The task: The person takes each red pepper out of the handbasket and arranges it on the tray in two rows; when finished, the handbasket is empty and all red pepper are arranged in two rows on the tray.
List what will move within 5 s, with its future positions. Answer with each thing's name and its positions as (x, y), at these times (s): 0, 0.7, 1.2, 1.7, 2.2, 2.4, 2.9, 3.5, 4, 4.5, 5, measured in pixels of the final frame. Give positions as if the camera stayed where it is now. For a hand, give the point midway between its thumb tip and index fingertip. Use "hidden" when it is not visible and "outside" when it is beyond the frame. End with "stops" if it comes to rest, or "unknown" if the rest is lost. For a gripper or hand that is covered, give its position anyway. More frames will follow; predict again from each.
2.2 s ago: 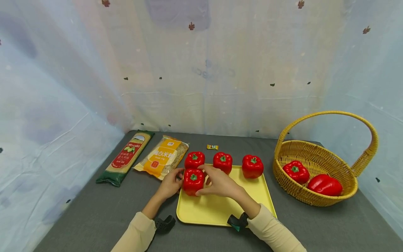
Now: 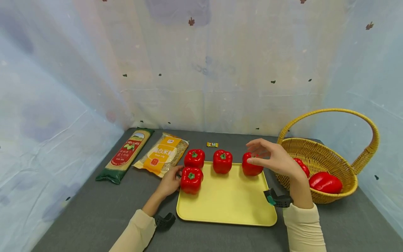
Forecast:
red bell pepper: (301, 169) (301, 169) (301, 169) (301, 169) (296, 170) (296, 170) (301, 163) (303, 155) (265, 163) (237, 174) (230, 184)
right hand: (246, 155) (284, 152) (294, 154) (290, 162) (290, 168) (290, 169) (296, 159) (302, 148) (261, 160) (231, 172) (224, 182)

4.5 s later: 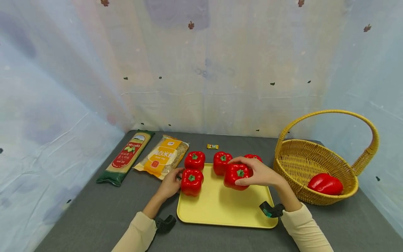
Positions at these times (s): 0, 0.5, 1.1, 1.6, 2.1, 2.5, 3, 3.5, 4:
red bell pepper: (237, 176) (230, 185) (229, 186) (229, 186) (228, 186) (228, 186) (227, 185) stops
right hand: (231, 174) (225, 184) (224, 183) (224, 182) (223, 183) (224, 183) (228, 186) (226, 183) (234, 176)

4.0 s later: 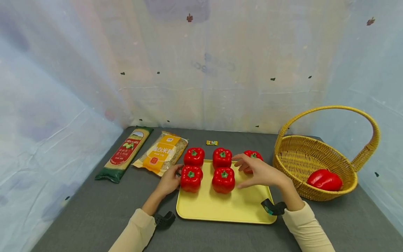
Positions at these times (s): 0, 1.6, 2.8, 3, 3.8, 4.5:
red bell pepper: (325, 180) (325, 180) (322, 180) (322, 180) (311, 159) (305, 156)
right hand: (233, 173) (308, 152) (312, 176) (312, 174) (305, 155) (300, 152)

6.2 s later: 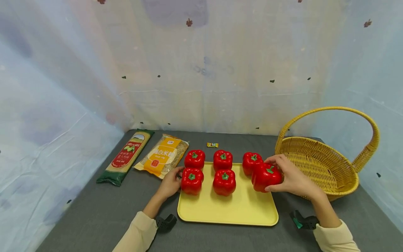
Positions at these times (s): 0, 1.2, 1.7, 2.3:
red bell pepper: (267, 177) (258, 183) stops
right hand: (264, 176) (253, 184) stops

